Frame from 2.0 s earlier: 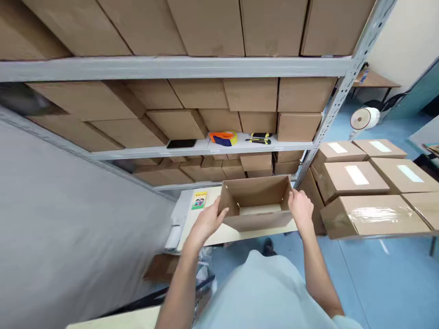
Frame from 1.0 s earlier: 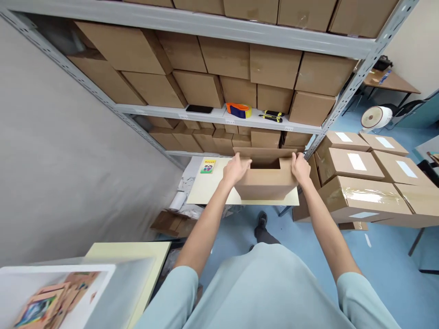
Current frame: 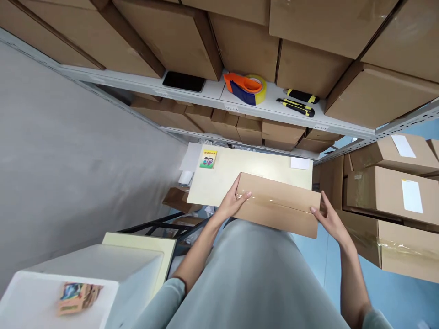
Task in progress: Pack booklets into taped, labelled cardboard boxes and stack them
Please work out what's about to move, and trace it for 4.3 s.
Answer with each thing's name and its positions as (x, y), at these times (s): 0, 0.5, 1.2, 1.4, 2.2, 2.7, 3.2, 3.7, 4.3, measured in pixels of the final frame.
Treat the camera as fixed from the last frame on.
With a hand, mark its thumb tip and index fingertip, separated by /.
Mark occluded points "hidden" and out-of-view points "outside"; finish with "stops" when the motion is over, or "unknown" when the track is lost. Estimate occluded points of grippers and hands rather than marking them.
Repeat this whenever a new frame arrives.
brown cardboard box: (277, 205) (239, 181) (224, 169) (216, 172) (183, 163) stops
orange and blue tape dispenser: (245, 89) (245, 89) (245, 89) (245, 89) (238, 88) (235, 110) (218, 145) (228, 172) (254, 192)
left hand: (250, 191)/(241, 171) (213, 170)/(210, 149) (211, 163)/(208, 145) (211, 158)/(214, 142) (210, 120)/(218, 107) (200, 135)/(203, 131) (149, 163)/(147, 141) (89, 171)/(112, 175) (148, 173)/(157, 177)

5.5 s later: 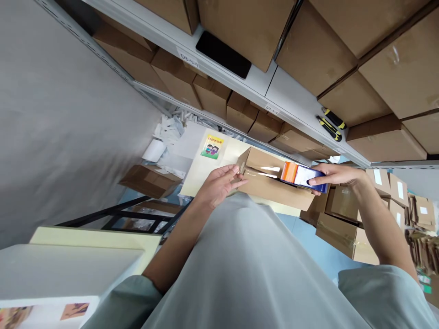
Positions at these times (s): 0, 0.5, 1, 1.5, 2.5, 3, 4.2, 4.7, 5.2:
brown cardboard box: (272, 181) (272, 181) (266, 181) (262, 180) (276, 183) (287, 185) (265, 179) (272, 181) (301, 196)
orange and blue tape dispenser: (302, 176) (301, 178) (292, 185) (285, 184) (288, 185) (317, 199) (326, 204) (324, 201) (339, 150)
left hand: (241, 168)/(238, 172) (240, 168)/(237, 172) (239, 167)/(234, 169) (235, 164)/(231, 167) (251, 169)/(248, 164) (254, 169)/(249, 165) (244, 170)/(242, 162) (250, 169)/(242, 158) (330, 174)/(341, 164)
right hand: (309, 186)/(314, 192) (307, 187)/(313, 193) (297, 195)/(303, 201) (289, 192)/(299, 200) (292, 195)/(298, 201) (325, 211)/(326, 214) (327, 206)/(331, 208) (321, 205)/(324, 209) (338, 163)/(336, 157)

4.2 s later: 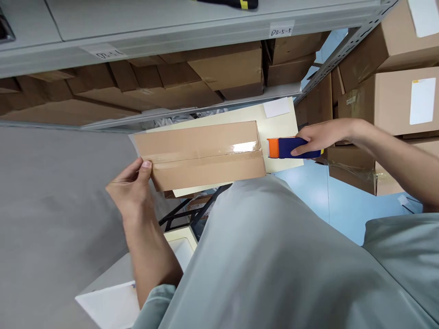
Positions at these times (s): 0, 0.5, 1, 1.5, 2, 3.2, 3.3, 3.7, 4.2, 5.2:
brown cardboard box: (200, 155) (205, 156) (134, 196) (134, 196) (154, 179) (197, 159) (202, 158) (186, 172) (92, 233) (248, 214)
orange and blue tape dispenser: (294, 148) (297, 142) (194, 18) outside outside stops
left hand: (150, 165)/(140, 157) (148, 162)/(133, 153) (164, 117)/(155, 70) (105, 82)/(62, 18) (118, 167)/(79, 143) (178, 159)/(137, 146) (165, 159)/(153, 150) (135, 166)/(150, 152) (112, 199)/(50, 169) (192, 229)/(158, 196)
right hand: (291, 152)/(307, 148) (292, 151)/(301, 153) (201, 64)/(208, 48) outside (222, 115)/(232, 76) (240, 149)/(261, 128) unknown

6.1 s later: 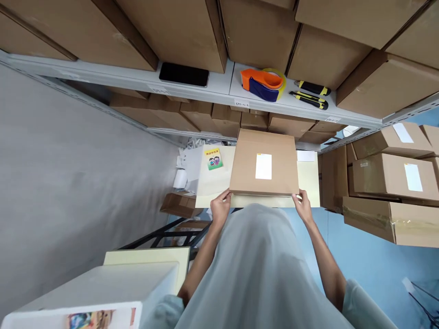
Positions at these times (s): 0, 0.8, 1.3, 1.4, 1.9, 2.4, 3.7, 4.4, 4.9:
yellow and green booklet: (213, 158) (213, 158) (213, 158) (213, 158) (213, 158) (213, 158) (206, 160) (205, 158) (177, 158)
translucent white wrapping sheet: hidden hidden hidden hidden hidden hidden (192, 166) (198, 155) (172, 152)
left hand: (231, 193)/(232, 190) (227, 155)/(236, 162) (231, 168)/(235, 171) (228, 166)/(233, 169) (230, 164)/(226, 161) (226, 169)/(223, 168) unknown
right hand: (292, 193)/(294, 191) (312, 167)/(297, 169) (309, 173)/(297, 173) (308, 172)/(299, 173) (306, 166)/(304, 167) (310, 172)/(307, 173) (200, 168)/(207, 160) (212, 160)/(211, 160) (184, 165)/(197, 165)

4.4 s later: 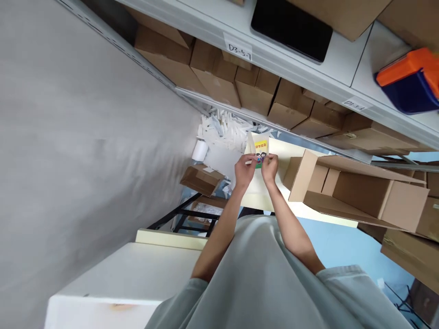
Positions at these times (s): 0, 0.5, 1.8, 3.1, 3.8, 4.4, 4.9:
brown cardboard box: (355, 190) (355, 190) (355, 190) (365, 203) (373, 203) (369, 201) (368, 198)
yellow and green booklet: (261, 154) (304, 201) (357, 199) (357, 201) (357, 201) hidden hidden
translucent white wrapping sheet: (257, 151) (315, 201) (360, 201) (362, 203) (362, 203) hidden hidden
left hand: (256, 159)/(257, 160) (312, 228)/(322, 213) (359, 184)/(361, 187) (312, 207)/(297, 183) (345, 205)/(335, 191) (335, 187)/(336, 165) (331, 189)/(333, 179)
right hand: (268, 158)/(266, 157) (331, 226)/(321, 210) (374, 191)/(363, 190) (403, 230)/(396, 215) (390, 213)/(368, 207) (375, 196)/(396, 184) (373, 195)/(370, 183)

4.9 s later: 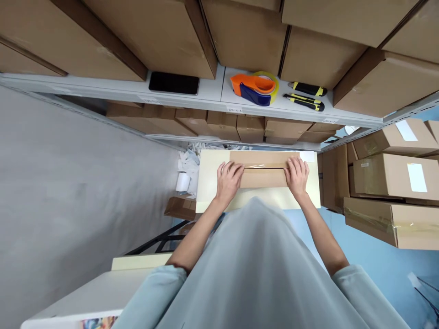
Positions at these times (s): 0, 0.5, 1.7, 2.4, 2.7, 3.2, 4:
brown cardboard box: (264, 169) (264, 169) (257, 171) (251, 180) stops
orange and blue tape dispenser: (254, 88) (254, 88) (254, 88) (251, 86) (249, 84) (248, 135) (244, 167)
left hand: (242, 172)/(246, 164) (236, 167)/(238, 165) (233, 161)/(235, 158) (238, 117)/(242, 113) (245, 132)/(245, 122) (238, 163)/(239, 157) (166, 201)/(169, 186)
right hand: (286, 168)/(286, 160) (294, 167)/(293, 166) (289, 159)/(290, 157) (252, 100)/(256, 85) (248, 98)/(250, 90) (234, 156)/(239, 142) (246, 187)/(244, 186)

